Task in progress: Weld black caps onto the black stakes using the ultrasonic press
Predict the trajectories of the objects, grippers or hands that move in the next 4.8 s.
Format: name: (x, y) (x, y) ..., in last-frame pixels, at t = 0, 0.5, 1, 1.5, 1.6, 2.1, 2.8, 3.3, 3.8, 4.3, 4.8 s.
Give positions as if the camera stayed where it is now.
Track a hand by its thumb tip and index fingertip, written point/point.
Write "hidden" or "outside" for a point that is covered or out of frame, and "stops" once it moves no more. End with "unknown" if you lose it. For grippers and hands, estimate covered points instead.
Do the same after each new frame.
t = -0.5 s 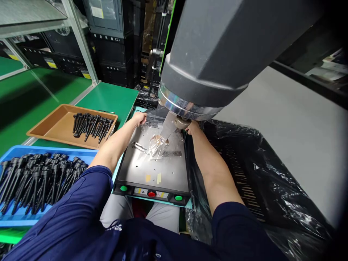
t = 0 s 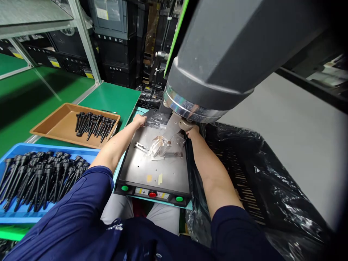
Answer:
black plastic stake: hidden (198, 154) (159, 201) (148, 173) (151, 167) (159, 155) (159, 151) stops
right hand: (184, 122)/(188, 125) (202, 137)/(202, 140) (157, 175)/(156, 173) (153, 154)/(152, 146) (154, 153)/(154, 145) (164, 145)/(164, 139) (164, 138)/(163, 138) (164, 144)/(168, 138) (180, 147)/(179, 149) (176, 149)/(177, 151) (175, 149)/(177, 152)

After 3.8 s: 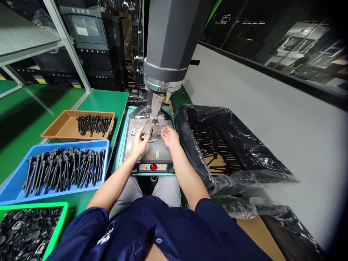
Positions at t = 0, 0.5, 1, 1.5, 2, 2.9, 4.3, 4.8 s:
left hand: (149, 135)/(145, 126) (149, 137)/(145, 128) (149, 138)/(144, 129) (149, 137)/(144, 128) (149, 140)/(141, 129) (129, 165)/(123, 156) (152, 157)/(145, 142) (155, 137)/(145, 124)
right hand: (168, 126)/(167, 127) (165, 128)/(166, 129) (165, 128)/(166, 130) (164, 129)/(166, 130) (165, 128)/(166, 131) (176, 165)/(182, 158) (175, 166)/(182, 158) (174, 160)/(176, 156)

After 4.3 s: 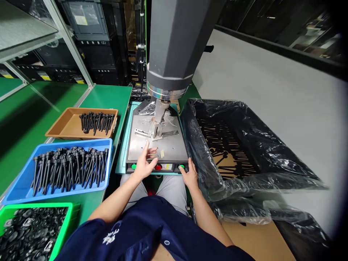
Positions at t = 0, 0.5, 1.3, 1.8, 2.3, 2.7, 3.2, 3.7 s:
clear plastic film: (152, 115) (152, 115) (154, 120) (154, 121) stops
black plastic stake: (156, 129) (156, 129) (158, 128) (157, 127) (165, 147) (156, 148) (151, 149) (99, 162)
left hand: (156, 158)/(149, 142) (159, 136)/(148, 123) (159, 134)/(152, 121) (158, 134)/(151, 121) (155, 147)/(153, 135) (157, 153)/(158, 151) (154, 156)/(156, 153) (104, 166)/(104, 163)
right hand: (181, 166)/(189, 157) (180, 161)/(182, 156) (158, 122)/(161, 116) (159, 120)/(160, 118) (162, 145)/(164, 138) (154, 149)/(156, 140) (150, 152)/(151, 150) (141, 160)/(142, 156)

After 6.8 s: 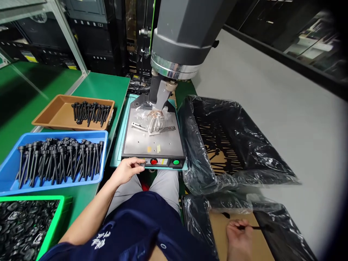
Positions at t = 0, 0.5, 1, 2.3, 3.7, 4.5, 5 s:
black plastic stake: (248, 228) (158, 165) (154, 165) (154, 168) (158, 148) (162, 127) (156, 126)
small black cap: (145, 163) (148, 157) (144, 157) (147, 160) hidden hidden (158, 120)
left hand: (145, 168)/(145, 162) (149, 159)/(149, 151) (145, 159)/(146, 152) (146, 164)/(147, 156) (144, 141)/(142, 135) (148, 127)/(144, 122) (147, 120)/(144, 119)
right hand: (251, 217)/(244, 223) (166, 173)/(161, 168) (161, 172)/(157, 166) (160, 175)/(154, 170) (156, 140)/(154, 138) (159, 126)/(161, 122) (157, 123)/(158, 117)

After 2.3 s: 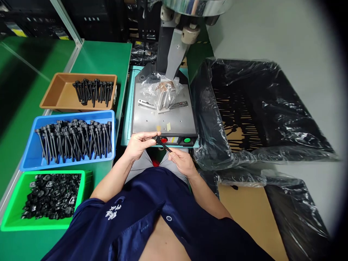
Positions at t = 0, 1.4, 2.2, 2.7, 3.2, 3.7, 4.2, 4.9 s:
black plastic stake: (164, 146) (167, 125) (171, 102) (164, 101) (165, 95) stops
small black cap: (157, 138) hidden hidden (168, 92) (170, 86) stops
left hand: (156, 142)/(156, 134) (152, 118)/(150, 113) (155, 103)/(150, 97) (154, 94)/(150, 93) (159, 93)/(153, 88) (158, 93)/(152, 86) (160, 97)/(155, 89) (159, 97)/(154, 90)
right hand: (170, 152)/(164, 148) (165, 117)/(163, 116) (169, 101)/(170, 95) (166, 97)/(167, 89) (167, 88)/(168, 83) (169, 85)/(166, 85) (176, 95)/(178, 88) (182, 99)/(180, 99)

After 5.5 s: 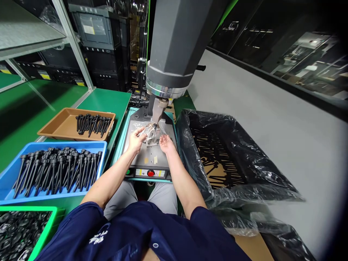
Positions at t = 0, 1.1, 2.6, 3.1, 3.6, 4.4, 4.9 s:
black plastic stake: (153, 133) (153, 133) (153, 133) (153, 133) (153, 133) (154, 132) (157, 145)
small black cap: (155, 126) (155, 126) hidden hidden hidden (155, 126) (160, 141)
left hand: (148, 134)/(144, 128) (126, 168)/(120, 160) (127, 171)/(121, 159) (127, 171)/(121, 160) (140, 143)/(139, 141) (149, 130)/(145, 126) (147, 137)/(144, 132)
right hand: (167, 135)/(165, 135) (175, 175)/(183, 168) (189, 188)/(190, 185) unknown

